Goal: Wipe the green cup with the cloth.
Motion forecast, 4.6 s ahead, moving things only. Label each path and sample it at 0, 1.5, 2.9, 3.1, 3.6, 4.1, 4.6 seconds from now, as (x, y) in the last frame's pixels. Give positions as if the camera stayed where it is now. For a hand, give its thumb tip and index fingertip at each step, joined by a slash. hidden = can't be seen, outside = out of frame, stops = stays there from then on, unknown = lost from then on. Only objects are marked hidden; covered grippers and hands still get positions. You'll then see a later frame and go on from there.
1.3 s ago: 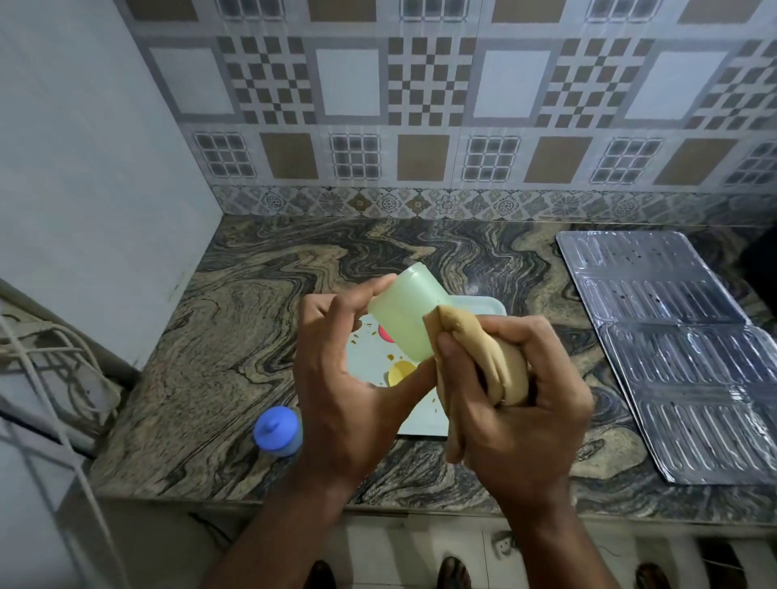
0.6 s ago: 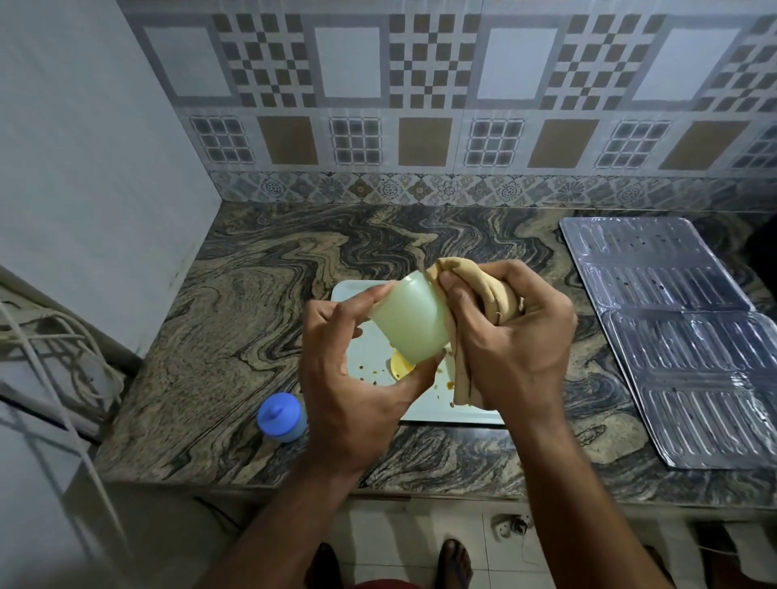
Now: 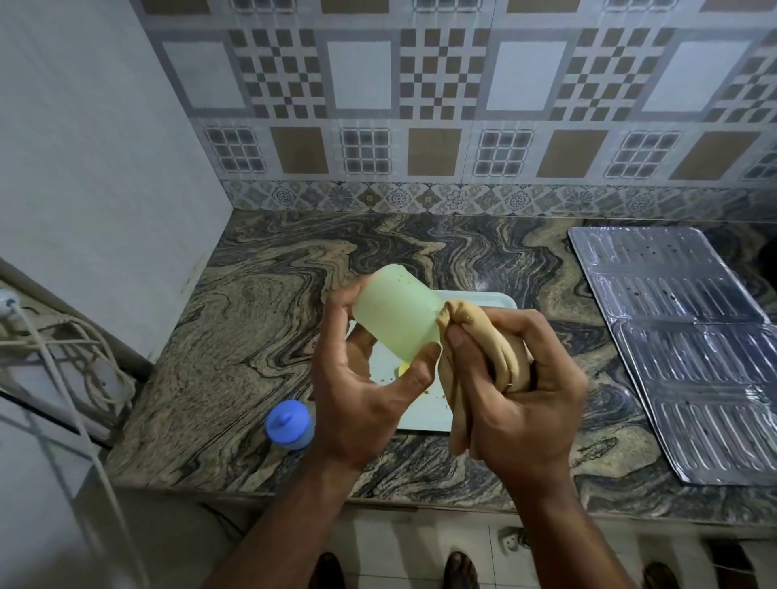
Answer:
translucent green cup: (398, 311) (417, 337) (447, 297) (450, 301) (467, 311) (454, 336) (451, 339)
tan cloth: (481, 355) (482, 332) (456, 386) (458, 399) (445, 427) (504, 360) (525, 352)
left hand: (432, 348)/(380, 283) (438, 377)/(384, 309) (461, 351)/(411, 296) (465, 352)/(413, 298) (479, 356)/(434, 286) (469, 378)/(443, 298) (474, 380)/(422, 300)
right hand: (459, 332)/(474, 325) (450, 300)/(461, 301) (476, 295)/(464, 294) (461, 309)/(439, 314) (433, 333)/(416, 342) (508, 309)/(501, 317) (506, 320)/(511, 318)

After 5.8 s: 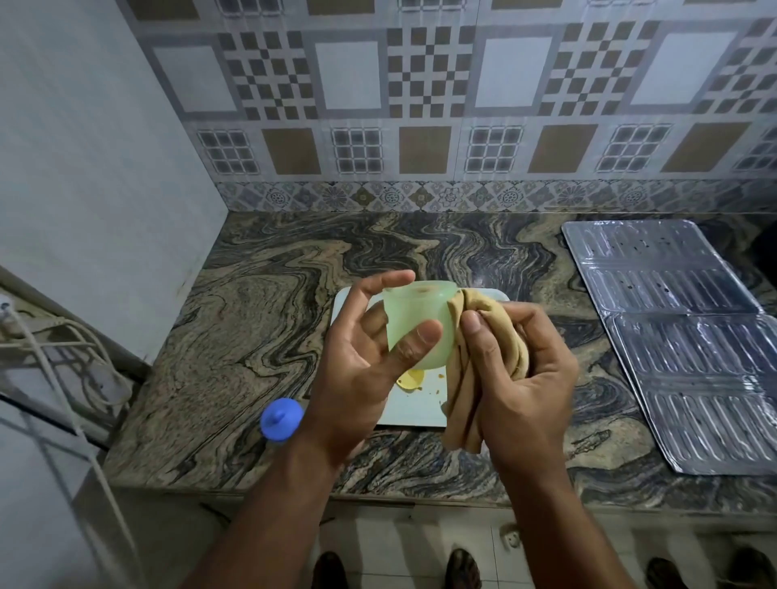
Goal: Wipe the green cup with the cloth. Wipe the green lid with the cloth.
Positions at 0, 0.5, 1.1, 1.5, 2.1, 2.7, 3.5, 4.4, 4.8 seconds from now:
translucent green cup: (420, 322) (375, 280) (397, 315) (292, 349) (295, 365) stops
tan cloth: (478, 352) (441, 370) (454, 330) (437, 364) (483, 373) (582, 434) (594, 450) (559, 388) (504, 320)
green lid with spout: (464, 321) (464, 321) (464, 321) (464, 321) (464, 321) (464, 321) (475, 324) (470, 280) (465, 285)
left hand: (446, 336)/(413, 281) (344, 274)/(401, 280) (417, 345)/(385, 279) (313, 367)/(285, 335) (326, 349)/(299, 323) (438, 331)/(457, 324) (457, 323)/(466, 313) (444, 279)/(453, 267) (438, 301)/(438, 272)
right hand: (475, 319)/(476, 321) (428, 333)/(432, 333) (451, 288)/(455, 297) (431, 327)/(434, 331) (482, 332)/(485, 338) (588, 392)/(583, 400) (596, 410)/(596, 419) (559, 346)/(560, 353) (495, 298)/(512, 292)

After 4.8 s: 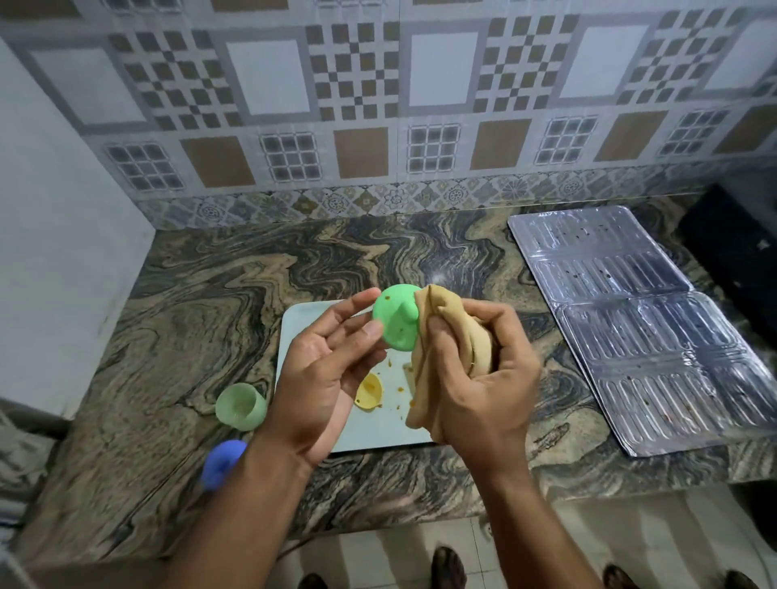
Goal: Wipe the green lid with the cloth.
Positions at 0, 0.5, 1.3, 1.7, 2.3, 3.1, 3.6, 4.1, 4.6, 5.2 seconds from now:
tan cloth: (447, 345) (439, 325) (459, 356) (430, 337) (428, 352) (439, 353) (448, 345) (437, 368) (429, 358) (448, 343)
green lid with spout: (398, 317) (401, 362) (371, 336) (376, 347) (358, 343) (389, 315) (385, 353) (369, 360) (364, 345) (372, 355)
left hand: (376, 331)/(376, 296) (382, 361)/(386, 325) (345, 346)/(329, 303) (351, 359)/(351, 305) (327, 343)/(326, 293) (407, 349)/(401, 323) (394, 379)/(399, 359) (374, 372)/(383, 347) (364, 358)/(373, 327) (377, 363)/(378, 347)
right hand: (437, 321)/(452, 315) (410, 303)/(428, 302) (453, 315)/(462, 318) (415, 298)/(426, 303) (388, 305)/(407, 304) (443, 308)/(452, 306) (415, 322)/(440, 316) (414, 334)/(433, 332) (410, 339)/(428, 330) (427, 325)/(439, 308)

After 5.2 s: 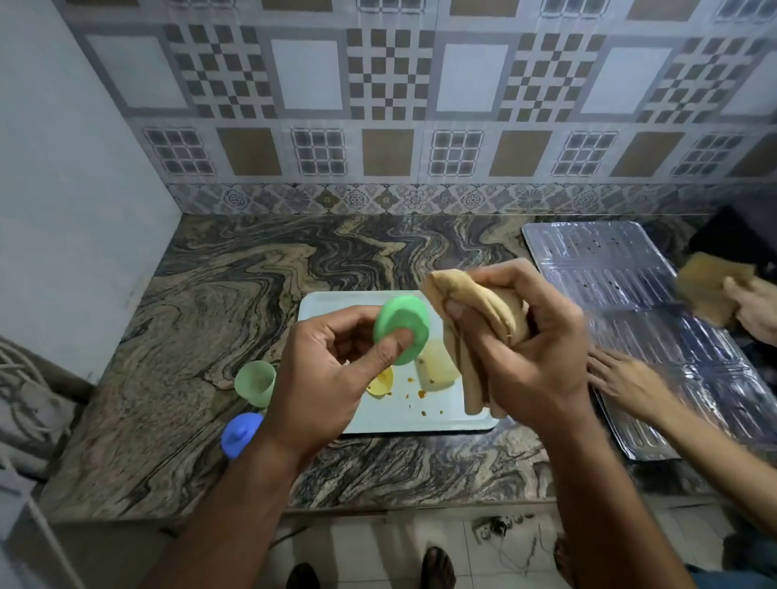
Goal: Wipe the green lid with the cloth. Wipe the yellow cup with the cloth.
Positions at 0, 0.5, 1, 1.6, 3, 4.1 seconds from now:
tan cloth: (474, 321) (489, 317) (505, 313) (458, 346) (391, 377) (401, 380)
green lid with spout: (402, 328) (392, 326) (406, 329) (407, 314) (239, 352) (246, 383)
left hand: (406, 336)/(407, 322) (381, 330)/(393, 317) (401, 336)/(402, 324) (404, 336)/(378, 298) (242, 347)/(234, 348) (260, 378)/(246, 376)

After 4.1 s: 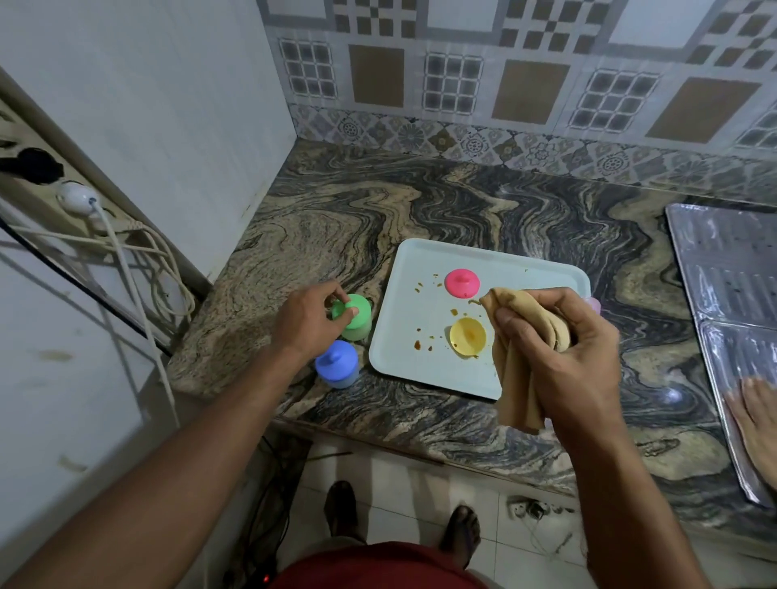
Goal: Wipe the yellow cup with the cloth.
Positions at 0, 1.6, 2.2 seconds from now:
green lid with spout: (352, 312) (370, 309) (370, 309)
translucent yellow cup: hidden (580, 327) (545, 312)
left hand: (357, 311)/(345, 306) (588, 368)/(579, 291) (573, 344)/(541, 277)

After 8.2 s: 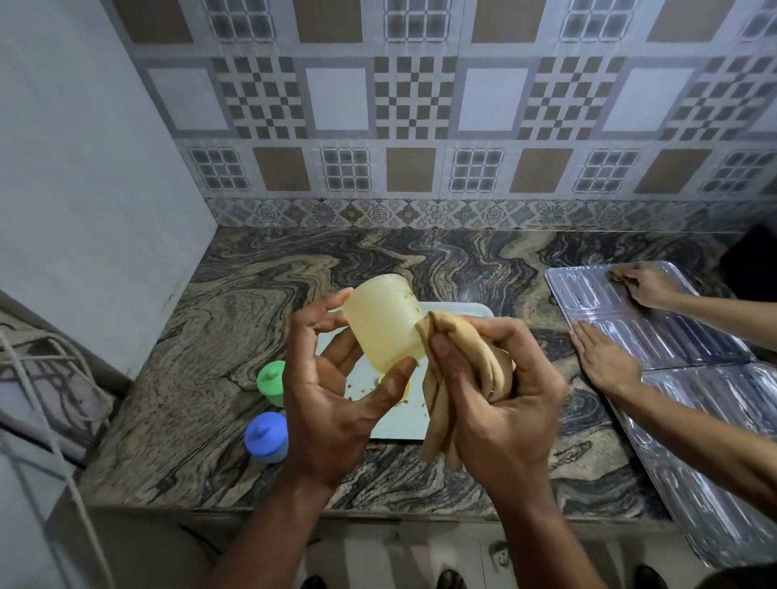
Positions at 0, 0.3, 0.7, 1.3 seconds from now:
translucent yellow cup: (386, 322) (392, 329) (387, 337) (354, 320)
left hand: (408, 367)/(349, 299) (410, 365)/(359, 302) (408, 371)/(354, 309) (376, 362)/(315, 296)

